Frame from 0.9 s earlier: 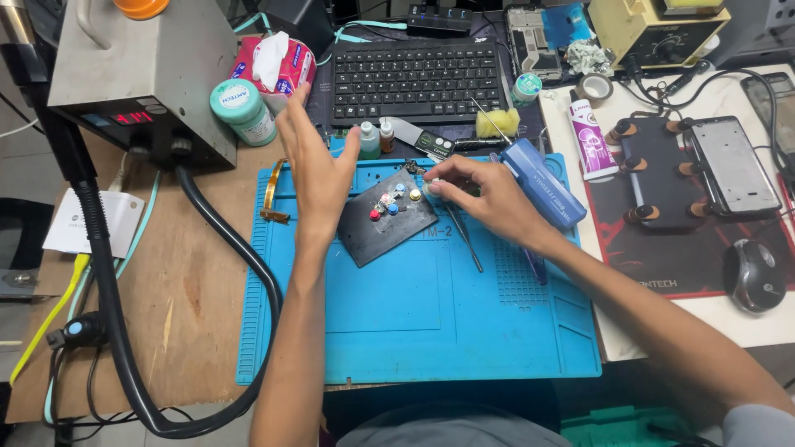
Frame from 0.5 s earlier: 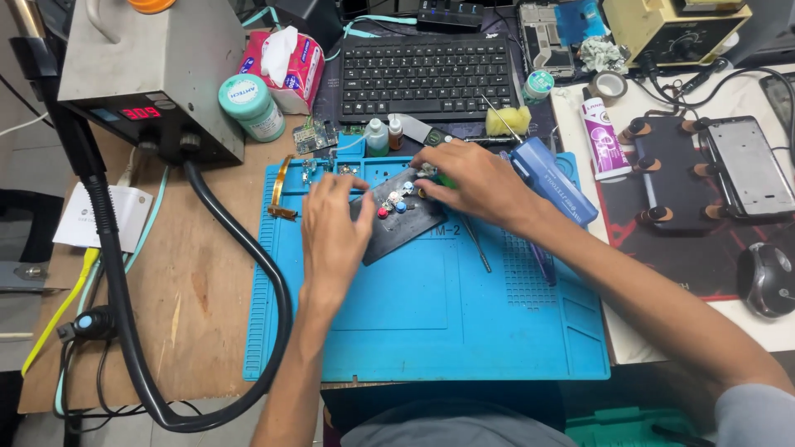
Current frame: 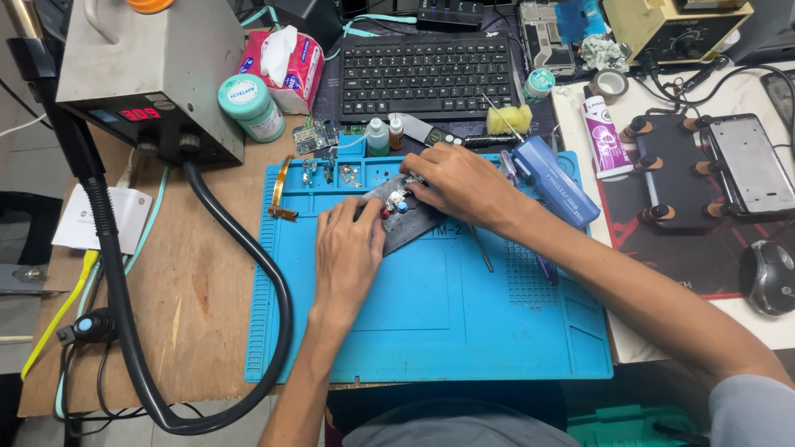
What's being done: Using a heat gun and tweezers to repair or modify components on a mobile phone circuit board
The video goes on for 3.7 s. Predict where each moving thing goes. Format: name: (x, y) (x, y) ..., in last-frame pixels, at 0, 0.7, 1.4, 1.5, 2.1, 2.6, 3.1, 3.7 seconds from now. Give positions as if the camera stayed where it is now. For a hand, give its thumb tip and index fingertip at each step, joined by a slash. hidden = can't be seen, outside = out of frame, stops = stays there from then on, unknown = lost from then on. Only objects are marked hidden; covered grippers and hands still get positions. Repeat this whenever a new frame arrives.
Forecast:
left hand: (373, 223)/(384, 209) (376, 226)/(387, 212) (388, 219)/(381, 209) stops
right hand: (413, 184)/(402, 165) (417, 175)/(409, 162) (420, 180)/(415, 169) (422, 182)/(417, 171) (447, 188)/(443, 176) (446, 194)/(440, 182) (416, 218)/(405, 203) (419, 222)/(404, 205)

